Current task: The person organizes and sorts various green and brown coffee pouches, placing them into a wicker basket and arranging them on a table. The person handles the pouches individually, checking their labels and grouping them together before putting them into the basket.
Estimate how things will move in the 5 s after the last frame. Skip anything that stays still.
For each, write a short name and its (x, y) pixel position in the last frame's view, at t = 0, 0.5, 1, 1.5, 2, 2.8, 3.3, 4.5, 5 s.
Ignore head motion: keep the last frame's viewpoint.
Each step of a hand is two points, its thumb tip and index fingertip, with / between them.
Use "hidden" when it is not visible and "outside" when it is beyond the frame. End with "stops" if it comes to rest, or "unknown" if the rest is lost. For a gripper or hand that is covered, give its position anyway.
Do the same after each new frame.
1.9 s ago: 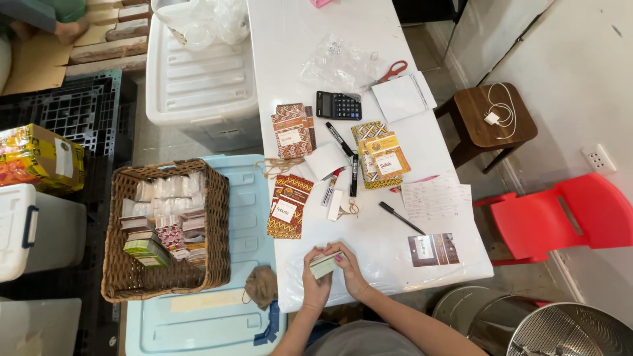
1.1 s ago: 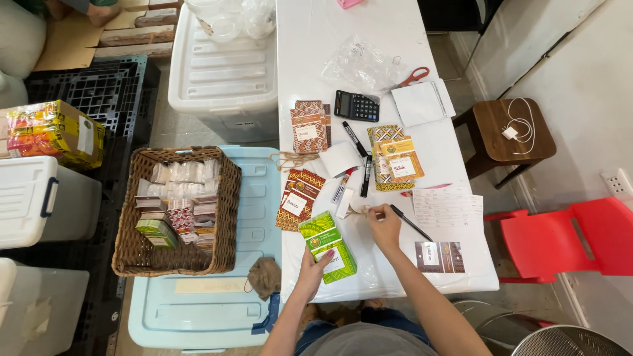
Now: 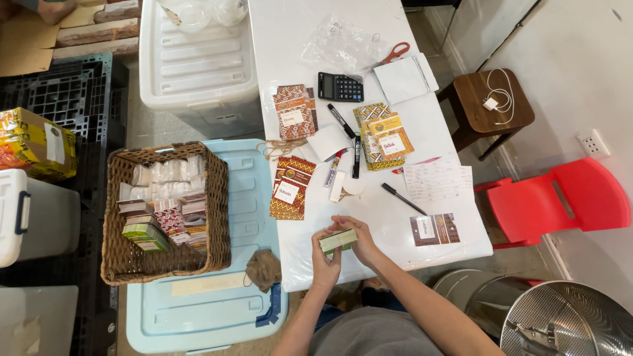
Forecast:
stack of green coffee pouches: (337, 241) (338, 242) (338, 247) (340, 242) (332, 239) (338, 244) (338, 242) (360, 247) (291, 233)
tan rubber band: (336, 222) (342, 212) (337, 225) (343, 220) (375, 229) (368, 233) (359, 241) (359, 232) (362, 234)
left hand: (341, 245)/(330, 234) (337, 245)/(332, 236) (336, 251)/(334, 238) (333, 248)/(334, 236) (336, 244)/(329, 223) (339, 253)/(341, 237) (341, 250)/(346, 235) (348, 258)/(354, 239) (298, 240)/(294, 223)
right hand: (339, 220)/(332, 217) (348, 210)/(337, 212) (336, 241)/(328, 225) (340, 223)/(334, 213) (378, 225)/(375, 209) (388, 217)/(388, 209) (360, 250)/(351, 235) (364, 265)/(353, 225) (434, 226)/(444, 246)

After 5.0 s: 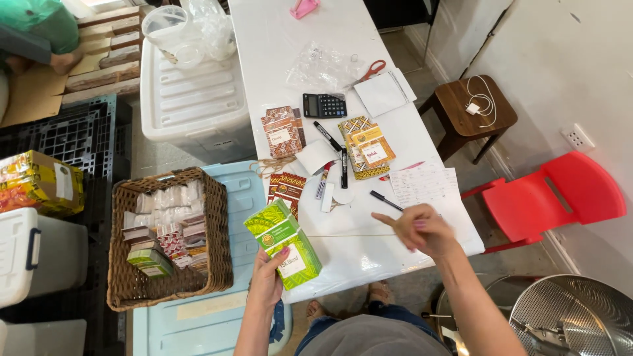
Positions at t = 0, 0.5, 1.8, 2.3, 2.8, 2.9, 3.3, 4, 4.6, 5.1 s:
stack of green coffee pouches: (283, 244) (316, 248) (334, 255) (351, 273) (357, 262) (362, 262) (365, 257) (326, 262) (169, 256) (134, 272)
tan rubber band: (341, 235) (331, 225) (343, 243) (355, 262) (356, 258) (361, 259) (363, 253) hidden hidden hidden
left hand: (289, 250)/(285, 235) (325, 255)/(318, 234) (342, 264)/(338, 247) (355, 276)/(344, 268) (363, 267)/(354, 249) (366, 265)/(354, 247) (370, 259)/(360, 251) (347, 261)/(324, 250) (190, 270)/(151, 259) (154, 297)/(148, 293)
right hand: (409, 223)/(421, 242) (401, 202)/(365, 179) (367, 215)/(366, 193) (350, 265)/(336, 230) (365, 231)/(360, 223) (367, 243)/(362, 246) (371, 241)/(364, 246) (320, 249)/(331, 252) (174, 254)/(174, 247) (143, 266)/(142, 261)

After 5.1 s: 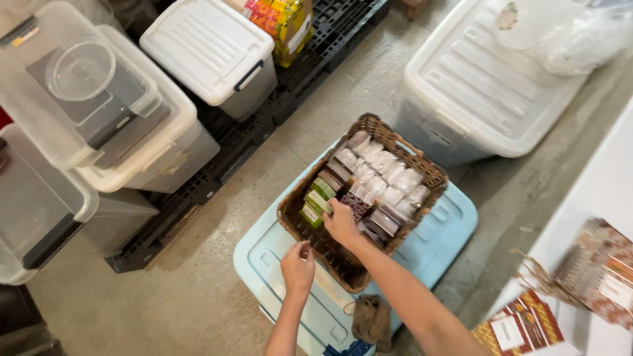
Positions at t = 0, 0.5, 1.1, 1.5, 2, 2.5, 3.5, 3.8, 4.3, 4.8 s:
stack of green coffee pouches: (315, 210) (312, 210) (303, 213) (304, 213) (299, 218) (296, 218) (305, 210) (307, 209) (315, 203) (311, 211)
left hand: (311, 250)/(311, 243) (302, 239)/(302, 226) (304, 238)/(310, 220) (310, 237)/(315, 218) (306, 237)/(307, 223) (305, 238)/(303, 226) (309, 221)/(308, 223) (320, 216)/(308, 216) (319, 219)/(314, 201) (346, 251)/(352, 244)
right hand: (325, 213)/(327, 207) (320, 213)/(332, 195) (310, 225)/(315, 205) (335, 212)/(331, 194) (324, 215)/(324, 209) (325, 214)/(321, 210) (320, 212)/(313, 199) (324, 216)/(321, 199) (334, 214)/(327, 203) (370, 293)/(362, 293)

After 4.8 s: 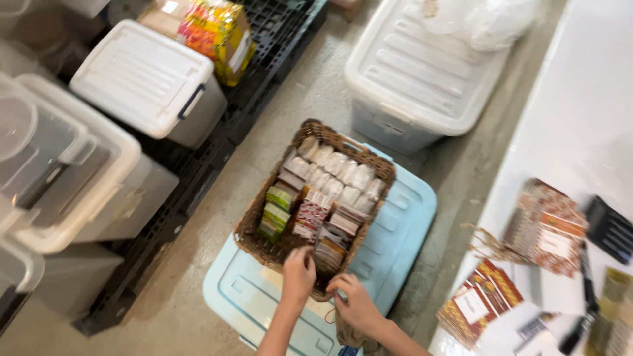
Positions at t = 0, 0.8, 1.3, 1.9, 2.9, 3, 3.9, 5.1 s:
stack of brown Robusta pouches: (478, 303) (478, 303) (478, 304) (442, 297) outside outside outside outside
brown cloth rag: (351, 334) (351, 334) (351, 334) (351, 334) (351, 334) (351, 334) (351, 334) (445, 354)
left hand: (309, 256)/(314, 248) outside (457, 315)/(446, 299) (430, 307)/(421, 292) outside outside outside outside
right hand: (337, 293)/(328, 295) outside outside (450, 324)/(451, 316) outside outside outside outside

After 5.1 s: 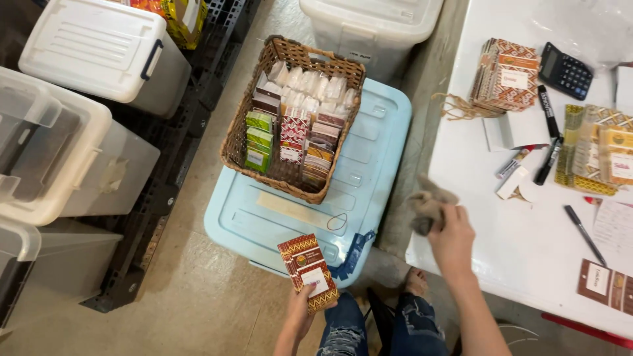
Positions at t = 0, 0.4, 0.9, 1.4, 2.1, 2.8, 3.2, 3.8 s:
stack of brown Robusta pouches: (308, 272) (305, 269) (307, 279) (336, 258) (423, 255) (420, 224) (420, 208) (471, 185)
brown cloth rag: (429, 206) (454, 199) (454, 199) (454, 199) (466, 199) (490, 168) (495, 164) outside
red rubber band: (336, 222) (336, 222) (340, 222) (455, 234) (552, 230) stops
left hand: (315, 283)/(313, 272) (313, 280)/(310, 268) (313, 290)/(307, 285) (352, 276)/(344, 264) (438, 270)/(422, 252) (433, 237)/(422, 221) (431, 221)/(424, 210) (497, 212)/(485, 186)
right hand: (438, 223)/(438, 210) (356, 217)/(354, 208) (352, 223)/(348, 220) (468, 235)/(464, 230) (444, 208)/(452, 213) (461, 184)/(457, 181) (476, 191)/(470, 188) (488, 168)/(483, 176)

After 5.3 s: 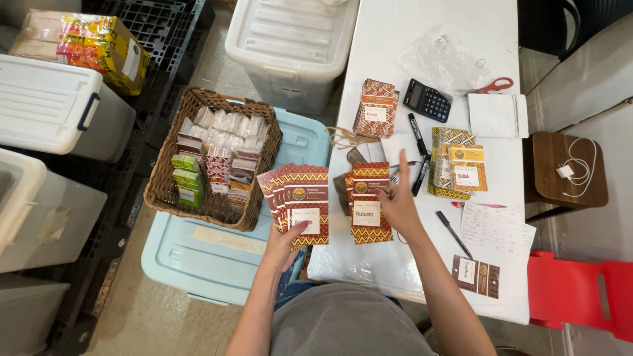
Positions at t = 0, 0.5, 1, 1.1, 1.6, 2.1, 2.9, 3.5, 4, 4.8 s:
stack of brown Robusta pouches: (297, 205) (290, 207) (297, 205) (299, 205) (299, 204) (315, 206) (296, 198) (296, 199) (288, 195) (302, 197)
small batch of brown Robusta pouches: (369, 203) (361, 209) (345, 214) (355, 215) (352, 208) (346, 242) (349, 207) (342, 212) (351, 210) (340, 217)
left hand: (309, 224)/(301, 205) (303, 221)/(295, 209) (306, 219)/(301, 209) (306, 218)/(298, 208) (306, 214)/(301, 209) (327, 224)/(322, 210) (305, 213)/(304, 202) (308, 214)/(303, 202) (311, 215)/(303, 198) (324, 218)/(315, 201)
right hand: (370, 194)/(397, 149) (365, 198)/(384, 157) (344, 203)/(341, 207) (356, 201)/(351, 201) (361, 198)/(359, 201) (336, 203)/(343, 212) (359, 196)/(352, 189) (350, 200)/(344, 198) (363, 196)/(360, 207) (344, 204)/(342, 204)

